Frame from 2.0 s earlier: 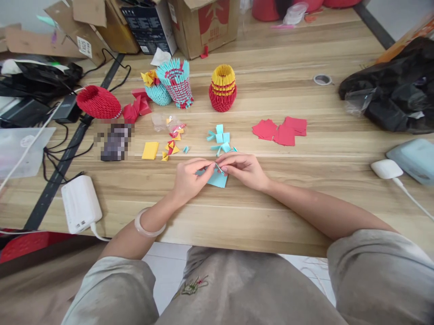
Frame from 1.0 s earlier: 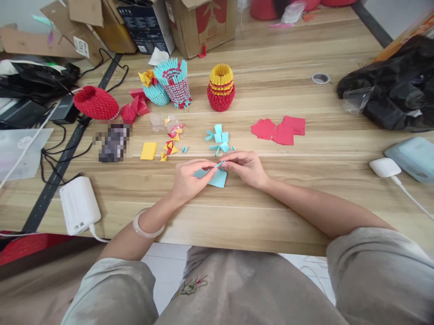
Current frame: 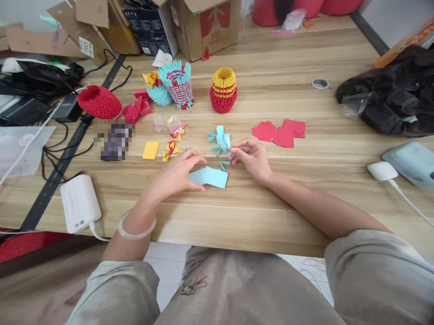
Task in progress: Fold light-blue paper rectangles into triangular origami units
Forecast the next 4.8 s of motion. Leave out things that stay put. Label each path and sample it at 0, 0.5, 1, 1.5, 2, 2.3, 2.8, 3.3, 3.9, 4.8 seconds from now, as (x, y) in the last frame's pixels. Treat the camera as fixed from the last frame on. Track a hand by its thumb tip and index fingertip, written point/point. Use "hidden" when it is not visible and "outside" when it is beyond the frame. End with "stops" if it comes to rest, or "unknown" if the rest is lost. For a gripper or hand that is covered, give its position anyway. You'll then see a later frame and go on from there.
light-blue paper rectangle: (197, 177) (199, 174) (199, 175) (206, 176) (212, 186) (212, 187) (208, 184) (205, 181) (217, 168) (217, 167)
left hand: (207, 188)/(208, 166) (200, 182)/(201, 171) (200, 183)/(203, 174) (209, 187)/(208, 180) (217, 195)/(211, 184) (216, 193)/(216, 183) (217, 184)/(214, 179) (212, 165)/(215, 165) (221, 170)/(214, 166) (216, 169)/(218, 162)
right hand: (230, 149)/(236, 150) (234, 145)/(234, 156) (232, 147)/(233, 158) (231, 148)/(232, 158) (231, 148)/(233, 159) (231, 148)/(233, 160) (231, 148)/(233, 159) (231, 148)/(232, 159) (219, 175)/(226, 179) (222, 169)/(223, 168)

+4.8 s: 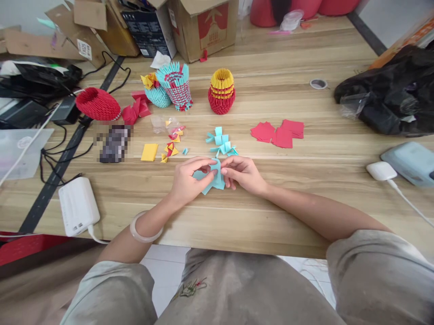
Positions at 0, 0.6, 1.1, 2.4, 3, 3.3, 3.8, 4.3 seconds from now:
right hand: (220, 171)/(222, 170) (220, 169)/(225, 169) (223, 165)/(224, 170) (223, 165)/(226, 172) (224, 163)/(228, 171) (220, 169)/(224, 175) (217, 176)/(221, 180) (223, 169)/(226, 172)

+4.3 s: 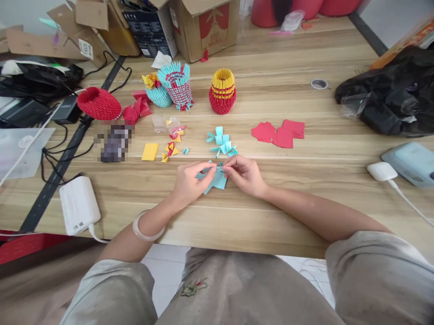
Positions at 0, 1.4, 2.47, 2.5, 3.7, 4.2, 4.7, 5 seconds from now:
light-blue paper rectangle: (218, 168) (220, 167) (221, 169) (221, 169) (232, 148) stops
left hand: (215, 169)/(217, 166) (219, 172)/(219, 167) (218, 173)/(217, 176) (218, 173)/(217, 176) (213, 177)/(208, 165) (207, 183)/(207, 170) (203, 168)/(209, 157) (201, 162)/(206, 154)
right hand: (223, 168)/(226, 172) (223, 169)/(224, 166) (222, 171)/(223, 170) (222, 171)/(223, 170) (236, 145)/(241, 148) (238, 142)/(233, 147) (235, 145)/(231, 151) (234, 146)/(231, 152)

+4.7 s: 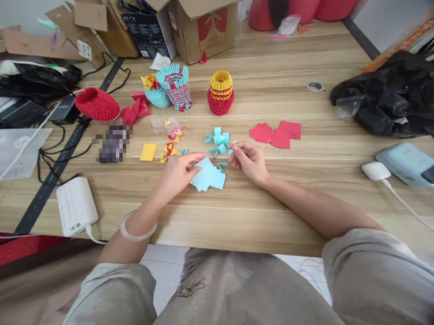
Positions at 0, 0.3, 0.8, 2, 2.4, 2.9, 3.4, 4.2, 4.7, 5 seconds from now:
light-blue paper rectangle: (203, 172) (201, 171) (215, 165) (220, 168) (220, 170) (220, 170) (218, 171) (218, 170) (221, 165) (222, 164)
left hand: (202, 168)/(208, 157) (199, 162)/(204, 155) (211, 165)/(212, 162) (217, 172)/(218, 163) (217, 172)/(218, 165) stops
right hand: (233, 146)/(230, 152) (233, 146)/(229, 152) (219, 175)/(221, 175) (221, 165)/(226, 169) (220, 166)/(226, 170) (220, 167)/(227, 171) (222, 164)/(227, 171) (222, 164)/(225, 172) (221, 165)/(225, 171) (218, 171)/(221, 175)

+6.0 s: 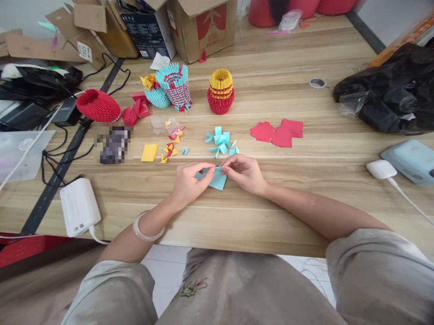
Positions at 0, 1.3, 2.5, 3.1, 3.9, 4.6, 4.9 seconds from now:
light-blue paper rectangle: (218, 168) (220, 168) (221, 169) (233, 146) stops
light-blue paper rectangle: hidden hidden hidden (202, 175) (199, 181) (214, 170) (214, 169)
left hand: (213, 169)/(215, 168) (218, 172)/(217, 169) (216, 171)/(216, 173) (208, 182)/(209, 170) (205, 168)/(204, 169) (214, 169)/(208, 162) (215, 170)/(217, 167)
right hand: (222, 169)/(224, 170) (224, 168)/(224, 165) (224, 169)/(225, 171) (234, 144)/(234, 137) (229, 153)/(225, 155) (221, 171)/(223, 176) (219, 176)/(221, 176)

